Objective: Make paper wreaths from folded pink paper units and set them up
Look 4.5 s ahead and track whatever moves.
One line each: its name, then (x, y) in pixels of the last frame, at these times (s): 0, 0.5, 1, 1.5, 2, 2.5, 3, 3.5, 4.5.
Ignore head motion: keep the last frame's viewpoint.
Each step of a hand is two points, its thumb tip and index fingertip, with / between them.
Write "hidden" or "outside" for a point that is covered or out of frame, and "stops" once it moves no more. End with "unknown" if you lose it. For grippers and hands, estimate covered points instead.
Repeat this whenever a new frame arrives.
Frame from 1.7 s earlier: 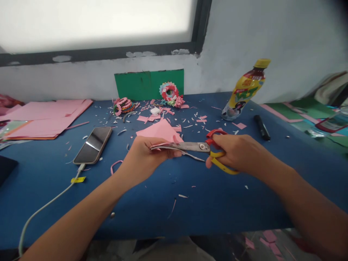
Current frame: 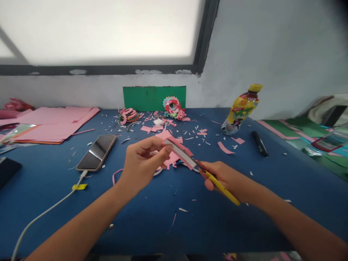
scissors with red and yellow handles: (203, 170) (206, 172) (204, 168) (211, 153) (209, 157) (205, 162) (207, 163) stops
pink paper strip with white tape: (179, 154) (183, 158) (176, 163) (165, 158) (184, 145) (181, 147) (186, 154) (187, 157) (188, 159)
left hand: (173, 148)/(171, 151) (177, 151)/(173, 156) (172, 151)/(168, 154) (172, 149)/(169, 138) (175, 148)/(174, 148) (173, 148)/(174, 148) (170, 152)/(179, 148) (171, 151)/(181, 150) (173, 154)/(183, 151)
right hand: (202, 181)/(204, 184) (200, 185)/(203, 186) (200, 181)/(203, 185) (210, 164)/(212, 173) (201, 172)/(220, 167) (195, 173)/(212, 174) (197, 174)/(221, 172) (199, 171)/(222, 174) (199, 170)/(221, 171)

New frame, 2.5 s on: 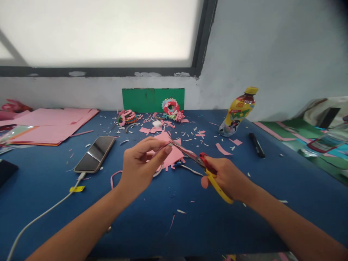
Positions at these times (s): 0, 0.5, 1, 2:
pink paper strip with white tape: (178, 149) (183, 156) (184, 159) (185, 160)
left hand: (170, 149)/(172, 149) (168, 153)/(176, 149) (168, 153)/(178, 152) (171, 156)/(180, 152)
right hand: (192, 174)/(209, 175) (194, 176)/(218, 173) (196, 172)/(219, 175) (197, 172)/(218, 172)

